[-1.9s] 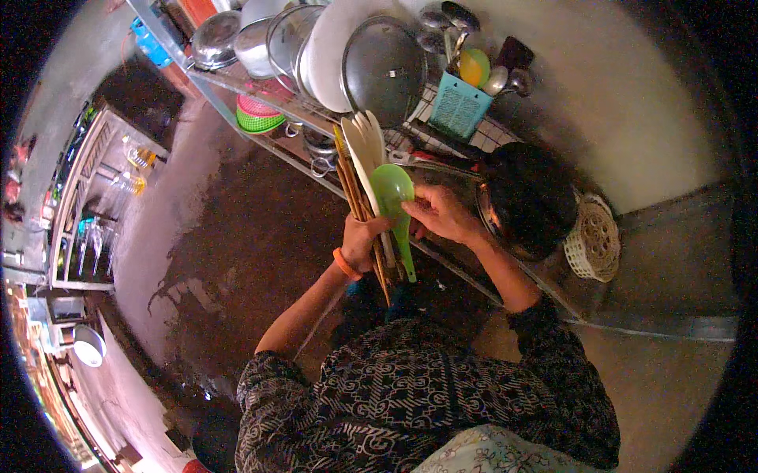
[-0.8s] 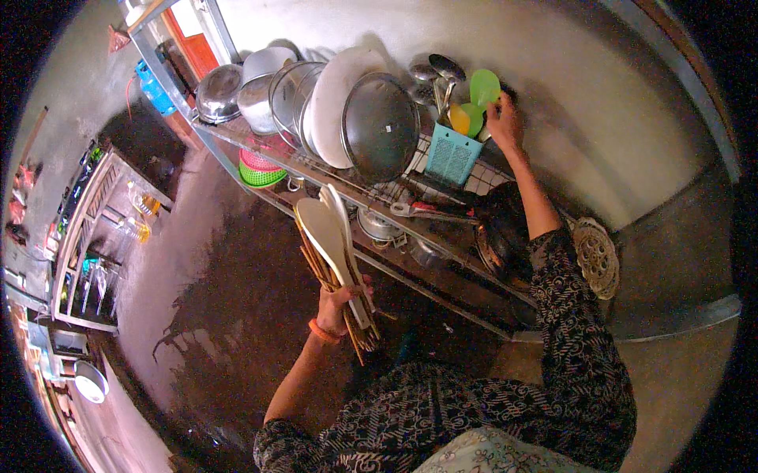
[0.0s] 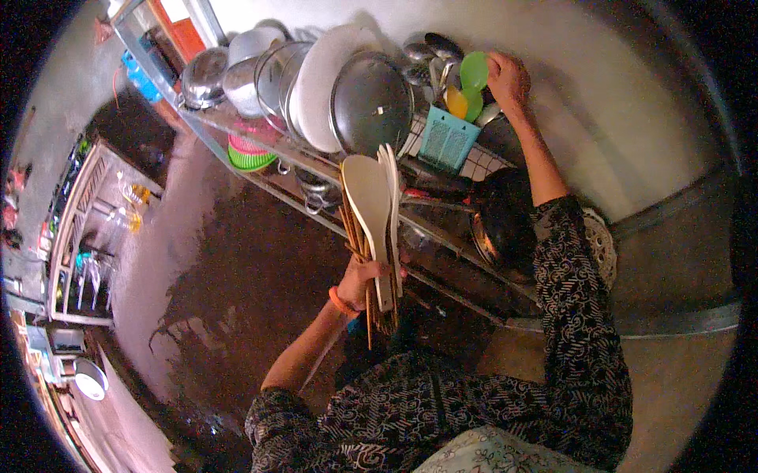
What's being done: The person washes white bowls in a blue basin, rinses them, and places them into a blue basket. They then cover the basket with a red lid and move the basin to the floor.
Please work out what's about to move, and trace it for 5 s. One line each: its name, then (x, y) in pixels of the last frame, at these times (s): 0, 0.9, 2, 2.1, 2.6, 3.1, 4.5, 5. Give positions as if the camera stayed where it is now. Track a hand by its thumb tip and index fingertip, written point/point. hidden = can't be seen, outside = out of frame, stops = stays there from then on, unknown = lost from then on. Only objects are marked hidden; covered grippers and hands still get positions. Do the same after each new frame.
green plastic spoon: (474, 73) (493, 96) stops
white pronged serving spoon: (391, 199) (437, 140) (465, 77) stops
bundle of wooden chopsticks with white rice paddle: (367, 242) (376, 250) (370, 237) (389, 233) (421, 236) (464, 194) (584, 210) (612, 58)
teal utensil holder: (448, 141) (448, 141) (448, 141) (448, 141) (448, 141) (448, 141) (444, 146) (450, 169)
left hand: (387, 270)/(396, 248) (392, 263)/(400, 246) (397, 257)/(393, 245) (410, 258)/(404, 240) (431, 274)/(430, 260) (426, 281)/(430, 268) (441, 120)/(440, 110) (434, 167)/(445, 158)
right hand: (486, 66)/(486, 58) (449, 147)/(444, 148) (431, 184)/(443, 147) (400, 239)/(404, 203) (413, 242)/(400, 232) (455, 183)/(448, 170) (591, 195)/(586, 188) (553, 49)/(565, 43)

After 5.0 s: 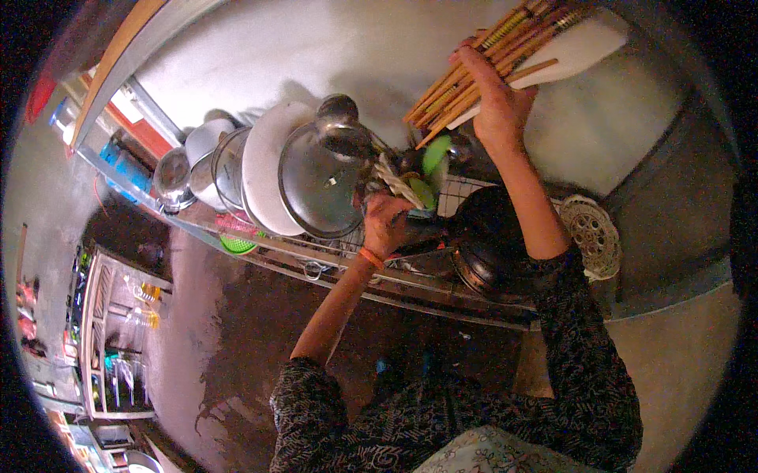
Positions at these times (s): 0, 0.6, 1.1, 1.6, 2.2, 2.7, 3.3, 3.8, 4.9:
bundle of wooden chopsticks with white rice paddle: (503, 61) (450, 108) (461, 92) (424, 100) (434, 109) (416, 112) stops
teal utensil holder: (417, 213) (424, 211) (431, 209) (433, 205) (436, 198) (441, 195) (446, 193) hidden (443, 174)
left hand: (400, 217)/(406, 207) (418, 236)/(425, 230) (416, 203)/(432, 194) (417, 201)/(433, 189) (422, 194)/(437, 183) (426, 190)/(441, 180) (435, 193)/(446, 182) (430, 221)/(441, 206) (428, 166)/(444, 157)
right hand: (460, 64)/(472, 49) (417, 124)/(423, 115) (430, 106)/(436, 92) (407, 142)/(409, 124) (436, 113)/(435, 83) (435, 94)/(427, 80) (429, 118)/(422, 115) (394, 144)/(388, 127) (443, 75)/(440, 59)

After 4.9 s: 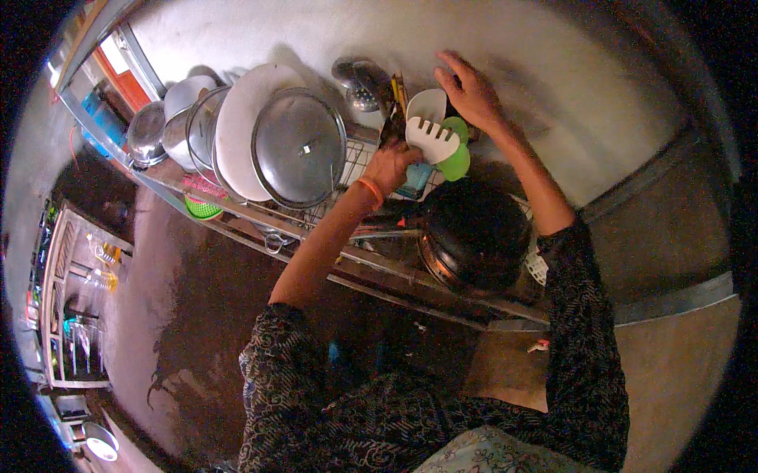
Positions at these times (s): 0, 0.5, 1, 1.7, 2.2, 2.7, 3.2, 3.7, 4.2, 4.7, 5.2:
teal utensil holder: (415, 179) (406, 178) (500, 110) stops
single wooden chopstick: hidden hidden hidden (316, 407) (316, 407) (316, 407) (321, 403) outside outside outside (273, 437)
stack of white bowls: hidden hidden hidden hidden hidden (413, 456) (413, 456) (413, 450) (403, 439) (398, 445) (364, 464)
left hand: (400, 165)/(418, 159) (396, 165)/(413, 154) (371, 245)/(387, 220) (365, 445)/(358, 432) (400, 454)/(386, 446) (417, 455)/(404, 454) (416, 462)/(401, 464) (413, 462)/(415, 463) (406, 446)/(414, 451) (398, 455)/(399, 451) (356, 466)/(349, 460)
right hand: (434, 72)/(435, 54) (382, 90)/(383, 67) (397, 70)/(395, 50) (389, 351)/(387, 344) (369, 360)/(368, 356) (355, 336)/(353, 333) (346, 331)/(341, 327) (302, 463)/(298, 460) (355, 462)/(352, 463) (292, 423)/(291, 420) (316, 352)/(316, 348)

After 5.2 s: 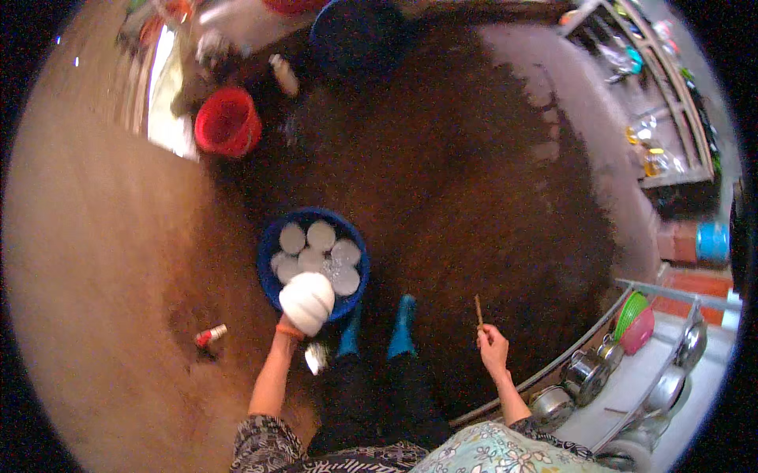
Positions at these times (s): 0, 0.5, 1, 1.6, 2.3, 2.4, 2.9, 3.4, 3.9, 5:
single wooden chopstick: (480, 317) (556, 427) hidden hidden hidden hidden hidden hidden hidden hidden
stack of white bowls: (307, 302) (302, 256) (385, 249) (505, 327) (516, 330) (521, 329) (507, 325) (498, 322) (433, 248) (331, 101)
left hand: (306, 289)/(316, 280) (309, 238)/(327, 234) (417, 238)/(430, 245) (528, 315)/(531, 319) (553, 335)/(554, 341) (556, 335)/(557, 340) (534, 314)/(539, 321) (503, 304)/(509, 305) (430, 229)/(459, 229) (301, 90)/(330, 82)
right hand: (484, 332)/(484, 329) (510, 401)/(519, 392) outside/(560, 460) outside outside outside outside (588, 423)/(591, 418) (568, 364)/(568, 358) (565, 132)/(561, 131)

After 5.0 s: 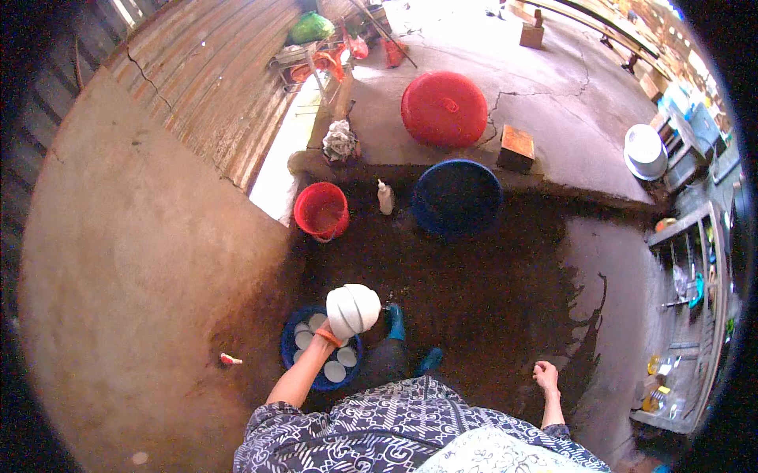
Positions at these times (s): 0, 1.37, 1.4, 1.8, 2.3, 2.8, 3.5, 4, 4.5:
stack of white bowls: (352, 310) (333, 230) (331, 230) (322, 207) (344, 178) (377, 160) (398, 157) (400, 165) (402, 187)
left hand: (341, 297)/(360, 295) (321, 217)/(335, 210) (320, 217)/(334, 210) (312, 193)/(328, 187) (332, 171)/(351, 167) (371, 156)/(384, 157) (396, 138)/(405, 139) (398, 159)/(407, 158) (405, 182)/(410, 182)
right hand: (537, 366)/(538, 362) (529, 235)/(529, 235) (524, 229)/(525, 229) (488, 223)/(488, 223) (494, 265)/(496, 266) (492, 241)/(492, 241) (492, 166)/(492, 169) (491, 140)/(493, 151) (495, 142)/(484, 149)

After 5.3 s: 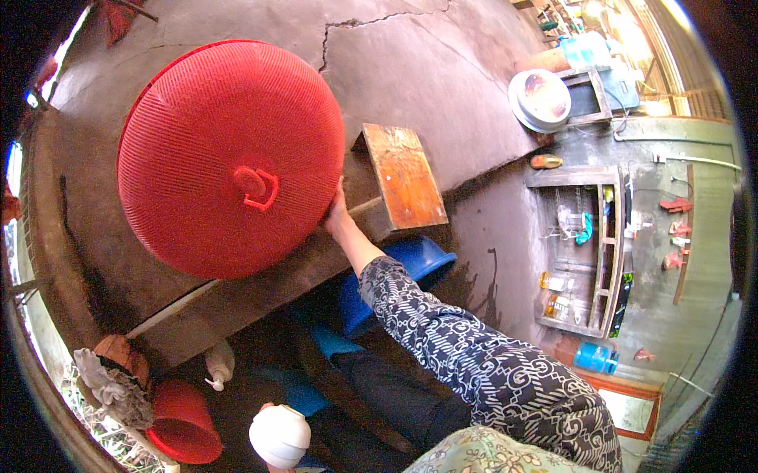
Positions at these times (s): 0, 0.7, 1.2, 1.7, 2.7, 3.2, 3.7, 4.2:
stack of white bowls: (280, 435) (280, 436) (284, 436) (294, 444) (286, 429) (286, 424) (290, 431) (298, 439)
bright red plastic food cover: (232, 158) (229, 161) (197, 177) (150, 206) (419, 76) (403, 136) (397, 139) (397, 139)
left hand: (265, 417)/(269, 409) (262, 420)/(268, 414) (277, 419)/(280, 408) (277, 428)/(281, 419) (277, 411)/(283, 408) (267, 401)/(272, 400) (276, 410)/(282, 407) (278, 422)/(282, 412)
right hand: (343, 173)/(312, 172) (323, 171)/(304, 173) (310, 179)/(308, 201) (217, 162)/(211, 157) (479, 139)/(455, 120) (424, 187)/(410, 177) (340, 192)/(337, 191) (315, 178)/(298, 174)

